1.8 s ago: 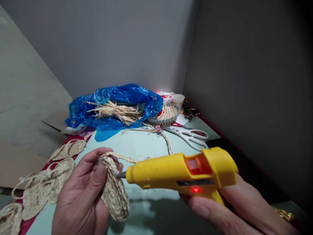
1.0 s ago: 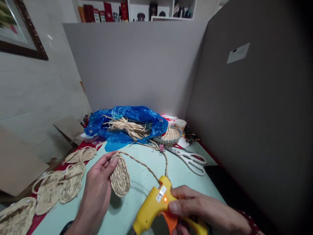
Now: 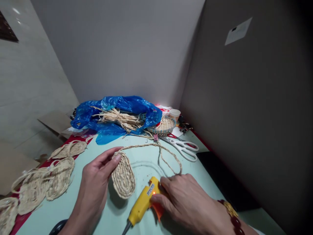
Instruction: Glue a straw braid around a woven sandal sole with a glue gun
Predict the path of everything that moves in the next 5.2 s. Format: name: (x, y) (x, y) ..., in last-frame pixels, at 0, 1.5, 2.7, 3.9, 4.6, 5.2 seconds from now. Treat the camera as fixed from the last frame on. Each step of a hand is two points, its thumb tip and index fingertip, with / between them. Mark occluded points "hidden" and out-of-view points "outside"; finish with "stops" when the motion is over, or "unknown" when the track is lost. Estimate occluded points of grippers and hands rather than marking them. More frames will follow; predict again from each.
woven straw sandal sole: (123, 176) (137, 196) (138, 200) (144, 193) (161, 166) (153, 184)
yellow hot glue gun: (146, 200) (147, 212) stops
straw braid strand: (166, 150) (191, 179) (195, 186) (189, 177) (165, 147) (167, 151)
left hand: (125, 153)/(121, 146) (143, 170)/(136, 165) (145, 172)/(137, 170) (137, 162)/(140, 160) (121, 151)/(118, 150) (134, 157)/(128, 174)
right hand: (155, 188)/(168, 199) (159, 185)/(149, 185) (150, 195)/(144, 178) (152, 190)/(144, 190) (167, 161)/(158, 157) (158, 176)/(150, 167)

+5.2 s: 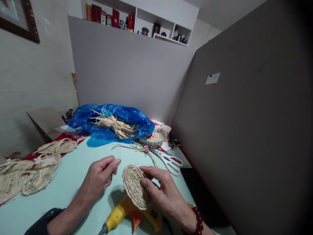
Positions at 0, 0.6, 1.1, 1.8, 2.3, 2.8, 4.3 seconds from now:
woven straw sandal sole: (135, 187) (134, 186) (131, 188) (129, 197) (136, 183) (147, 166) (138, 175)
straw braid strand: (154, 161) (155, 160) (154, 162) (160, 176) (152, 160) hidden (157, 160)
left hand: (124, 158)/(115, 174) (125, 160)/(125, 165) (133, 167)/(134, 166) (134, 171)/(130, 181) (114, 150)/(110, 149) (108, 149)/(107, 148) (133, 161)/(137, 155)
right hand: (142, 179)/(136, 170) (141, 179)/(136, 169) (139, 182)/(131, 173) (135, 191)/(129, 189) (142, 178)/(137, 178) (152, 163)/(148, 164) (145, 173)/(139, 170)

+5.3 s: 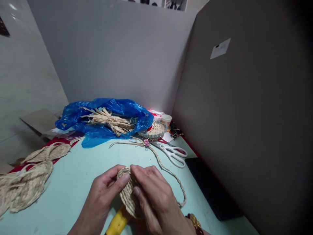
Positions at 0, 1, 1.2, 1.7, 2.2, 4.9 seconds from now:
woven straw sandal sole: (129, 192) (130, 183) (130, 185) (134, 196) (134, 211) (112, 203)
yellow hot glue gun: (120, 221) (120, 221) (120, 221) (120, 221) (120, 221) (159, 172)
straw braid strand: (175, 178) (160, 161) (159, 160) (159, 156) (140, 180) (115, 141)
left hand: (131, 173)/(135, 170) (128, 170)/(126, 159) (128, 173)/(128, 162) (131, 177)/(130, 178) (134, 183)/(131, 185) (103, 174)/(104, 181)
right hand: (138, 190)/(126, 168) (140, 187)/(136, 161) (142, 185)/(137, 167) (147, 182)/(137, 183) (146, 176)/(140, 177) (159, 185)/(157, 194)

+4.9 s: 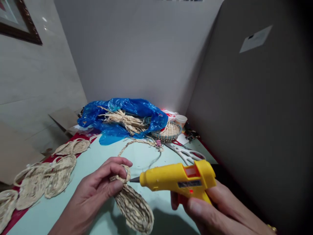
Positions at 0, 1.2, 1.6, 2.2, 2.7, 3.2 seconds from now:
woven straw sandal sole: (133, 205) (136, 211) (136, 209) (135, 206) (135, 207) (133, 205)
yellow hot glue gun: (180, 179) hidden hidden (186, 187) (184, 187) (184, 187)
left hand: (123, 174)/(124, 181) (125, 185)/(126, 189) (124, 181)/(126, 185) (123, 179)/(125, 186) (121, 180)/(123, 185) (119, 180)/(122, 182)

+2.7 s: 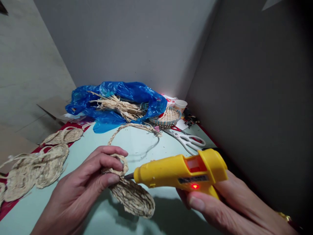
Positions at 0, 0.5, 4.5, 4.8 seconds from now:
woven straw sandal sole: (132, 195) (129, 193) (102, 172) (96, 180)
yellow hot glue gun: (185, 172) (184, 173) (167, 155) (162, 174)
straw braid strand: (123, 127) (122, 125) (111, 116) (109, 115)
left hand: (115, 169)/(118, 174) (112, 169)/(116, 170) (84, 152)/(89, 150) (87, 153)/(91, 147)
right hand: (186, 193)/(183, 196) (185, 192)/(181, 193) (171, 154)/(173, 187) (163, 168)/(175, 199)

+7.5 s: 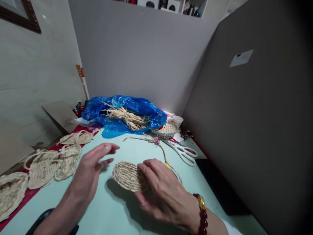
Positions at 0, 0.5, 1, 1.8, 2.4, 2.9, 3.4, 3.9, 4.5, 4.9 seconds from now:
woven straw sandal sole: (131, 176) (137, 169) (134, 181) (129, 180) (133, 182) (111, 168) (113, 166) (114, 165) (116, 169) (131, 197)
straw braid strand: (165, 158) (163, 149) (164, 154) (165, 151) (169, 153) (147, 151) (120, 179) (157, 180) (150, 167) (165, 198)
pink binder clip: (156, 140) (156, 140) (156, 140) (156, 140) (156, 140) (156, 140) (176, 163) (181, 161) stops
left hand: (113, 145)/(116, 149) (106, 142)/(110, 140) (137, 171)/(137, 164) (130, 169)/(133, 166) (140, 176)/(137, 171) (118, 153)/(114, 150) unknown
right hand: (139, 195)/(136, 173) (148, 189)/(143, 162) (147, 197)/(140, 177) (142, 195)/(142, 170) (142, 197)/(140, 171) (157, 158)/(150, 156) (127, 191)/(122, 176) (124, 199)/(121, 179) (160, 178)/(151, 163) (140, 175)/(141, 178)

